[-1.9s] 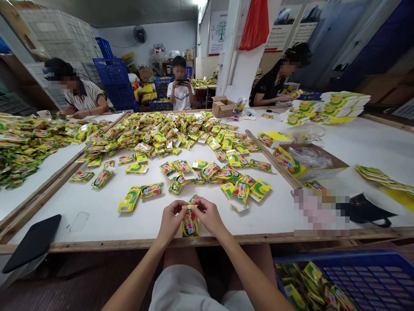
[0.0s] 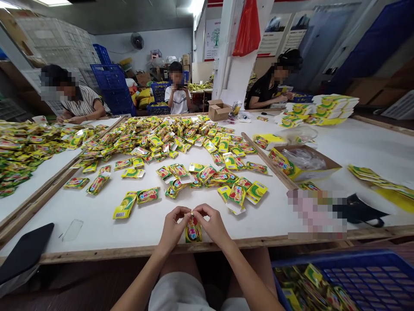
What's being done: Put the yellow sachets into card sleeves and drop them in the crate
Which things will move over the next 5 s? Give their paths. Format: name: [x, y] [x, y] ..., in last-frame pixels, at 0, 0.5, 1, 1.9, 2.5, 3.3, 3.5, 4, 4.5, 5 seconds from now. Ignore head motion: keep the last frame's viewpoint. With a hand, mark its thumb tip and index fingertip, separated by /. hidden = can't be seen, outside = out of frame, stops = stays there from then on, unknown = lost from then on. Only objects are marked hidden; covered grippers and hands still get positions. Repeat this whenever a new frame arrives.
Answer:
yellow sachet pack: [181, 173] [181, 173] [182, 173] [199, 226] [197, 229] [246, 239] hidden hidden hidden hidden
yellow sachet pack: hidden hidden hidden [181, 183] [181, 183] [183, 180] [183, 180] [194, 219] [192, 228] [194, 227]
left hand: [191, 213]/[191, 212] [188, 215]/[191, 211] [181, 177]/[188, 173] [197, 219]/[196, 209] [194, 215]/[195, 213] [186, 192]/[186, 183] [183, 188]/[182, 174] [195, 222]/[188, 203] [190, 218]/[188, 212] [190, 218]/[192, 215]
right hand: [195, 212]/[193, 213] [198, 215]/[196, 215] [280, 243]/[276, 241] [207, 218]/[207, 210] [200, 214]/[197, 213] [242, 222]/[238, 223] [277, 232]/[274, 230] [203, 215]/[204, 206] [196, 214]/[194, 215] [198, 214]/[197, 215]

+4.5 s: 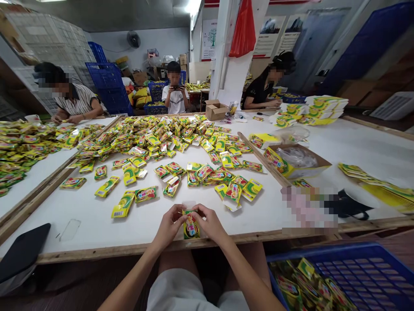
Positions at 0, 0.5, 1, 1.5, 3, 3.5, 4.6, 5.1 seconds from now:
yellow sachet pack: [146, 194] [146, 194] [146, 194] [146, 194] [184, 224] [181, 226] hidden hidden
yellow sachet pack: [234, 193] [234, 193] [234, 193] [234, 193] [234, 193] [234, 193] [234, 193] [196, 211]
left hand: [188, 215]/[186, 210] [188, 215]/[189, 212] [189, 216]/[189, 210] [189, 211]/[191, 211] [182, 219]/[181, 209] [178, 212]/[179, 212] [179, 220]/[180, 216] [194, 217]/[188, 203]
right hand: [193, 212]/[192, 212] [195, 211]/[195, 212] [195, 212]/[194, 212] [195, 210]/[194, 211] [190, 213]/[189, 210] [183, 211]/[181, 212] [246, 202]/[229, 192] [197, 212]/[202, 211]

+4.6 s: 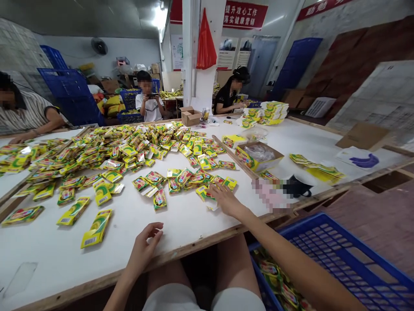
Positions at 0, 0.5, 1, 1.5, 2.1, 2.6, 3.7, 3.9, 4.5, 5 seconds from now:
yellow sachet pack: [213, 194] [179, 218] [176, 233] [175, 234] [185, 230] hidden hidden hidden hidden hidden
yellow sachet pack: [159, 199] [159, 199] [159, 199] [159, 199] [159, 199] [165, 209] [168, 233] [169, 234] [179, 226] hidden
left hand: [162, 231]/[163, 227] [177, 225]/[170, 211] [172, 225]/[174, 219] [172, 222]/[173, 219] [167, 219]/[166, 211] [170, 217]/[162, 205] [170, 222]/[172, 214] [171, 223]/[174, 219] [170, 226]/[171, 217] [169, 229]/[171, 226]
right hand: [224, 200]/[209, 193] [179, 219]/[185, 217] [179, 221]/[176, 218] [176, 219]/[175, 219] [193, 219]/[189, 219] [200, 221]/[199, 217] [178, 219]/[175, 213] [177, 221]/[175, 220] [188, 220]/[186, 219] [204, 212]/[196, 199]

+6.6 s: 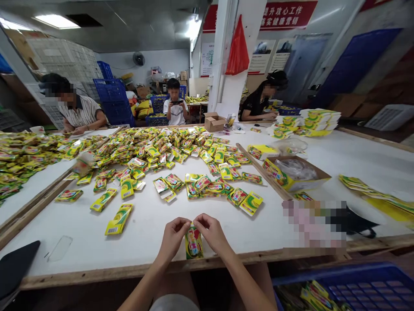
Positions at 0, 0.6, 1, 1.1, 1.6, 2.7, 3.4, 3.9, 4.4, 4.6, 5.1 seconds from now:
yellow sachet pack: [251, 203] [251, 205] [247, 204] [246, 206] [251, 203] [194, 240] [194, 241] [237, 249] hidden hidden hidden
yellow sachet pack: [202, 183] [202, 183] [202, 183] [202, 183] [202, 183] [202, 183] [202, 183] [202, 183] [201, 190] [197, 229] [190, 241]
left hand: [191, 224]/[192, 225] [188, 235]/[189, 231] [192, 235]/[193, 229] [193, 236]/[194, 231] [190, 235]/[190, 229] [191, 230]/[192, 225] [192, 225]/[192, 224] [189, 219]/[190, 212] [205, 198]/[200, 183] [196, 230]/[188, 213] [188, 230]/[187, 221]
right hand: [193, 223]/[193, 225] [259, 219]/[252, 203] [239, 209]/[236, 202] [243, 210]/[242, 204] [251, 204]/[248, 204] [196, 227]/[196, 227] [195, 222]/[195, 224] [236, 234]/[233, 237] [232, 235]/[230, 232] [202, 228]/[205, 217] [195, 225]/[193, 219]

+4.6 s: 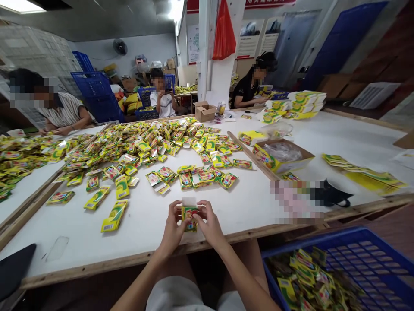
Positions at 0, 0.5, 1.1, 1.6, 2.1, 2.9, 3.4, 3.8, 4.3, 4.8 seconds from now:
yellow sachet pack: [190, 217] [184, 228] [183, 229] [183, 229] hidden hidden hidden hidden hidden hidden
yellow sachet pack: hidden hidden [141, 199] [141, 199] [146, 198] [181, 230] [181, 230] [180, 230] hidden hidden
yellow sachet pack: [206, 176] [206, 176] [206, 176] [206, 176] [206, 176] [206, 176] [206, 176] [206, 176] [206, 176] [195, 195]
yellow sachet pack: [228, 181] [228, 181] [228, 181] [228, 181] [228, 181] [228, 181] [228, 181] [228, 181] [228, 181] [214, 191]
yellow sachet pack: [186, 180] [186, 180] [186, 180] [186, 180] [186, 180] [186, 180] [186, 180] [186, 180] [186, 180] [173, 200]
yellow sachet pack: [167, 174] [167, 174] [167, 174] [167, 174] [167, 174] [167, 174] [167, 174] [167, 174] [166, 174] [155, 188]
yellow sachet pack: [153, 179] [153, 179] [153, 179] [153, 179] [153, 179] [153, 179] [153, 179] [153, 179] [147, 186] [141, 194]
left hand: [190, 218]/[182, 203] [182, 218]/[181, 210] [180, 214]/[181, 213] [180, 221]/[183, 214] [147, 203]/[151, 197] [179, 218]/[180, 212] [181, 216]/[181, 214] [180, 219]/[183, 216] [168, 172]/[168, 165] [173, 195]/[176, 182]
right hand: [195, 215]/[198, 205] [188, 213]/[186, 208] [184, 212]/[184, 213] [186, 216]/[185, 217] [259, 232]/[259, 229] [185, 214]/[185, 215] [184, 213]/[183, 214] [182, 216]/[182, 217] [244, 187]/[244, 182] [202, 198]/[206, 187]

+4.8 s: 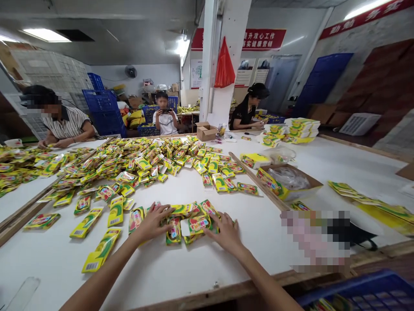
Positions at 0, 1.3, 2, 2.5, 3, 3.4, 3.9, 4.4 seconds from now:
yellow sachet pack: [199, 224] [217, 264] [190, 276] [186, 282] [187, 281] [189, 281] [247, 289] hidden
yellow sachet pack: hidden [198, 254] [190, 231] [190, 231] [190, 231] [190, 231] [190, 230] [186, 251]
yellow sachet pack: [219, 219] [226, 238] stops
yellow sachet pack: [173, 230] [160, 247] stops
yellow sachet pack: [153, 213] [148, 224] stops
yellow sachet pack: [136, 219] [129, 232] stops
left hand: [173, 223]/[177, 207] [199, 270]/[200, 242] [183, 267]/[181, 249] [184, 257]/[185, 254] [184, 258]/[185, 254] [187, 259]/[185, 248] [190, 238]/[187, 222] [192, 254]/[182, 232]
right hand: [206, 228]/[210, 213] [220, 250]/[219, 233] [196, 264]/[195, 246] [189, 254]/[187, 255] [188, 254]/[187, 254] [192, 253]/[192, 254] [240, 264]/[237, 261] [202, 254]/[204, 244]

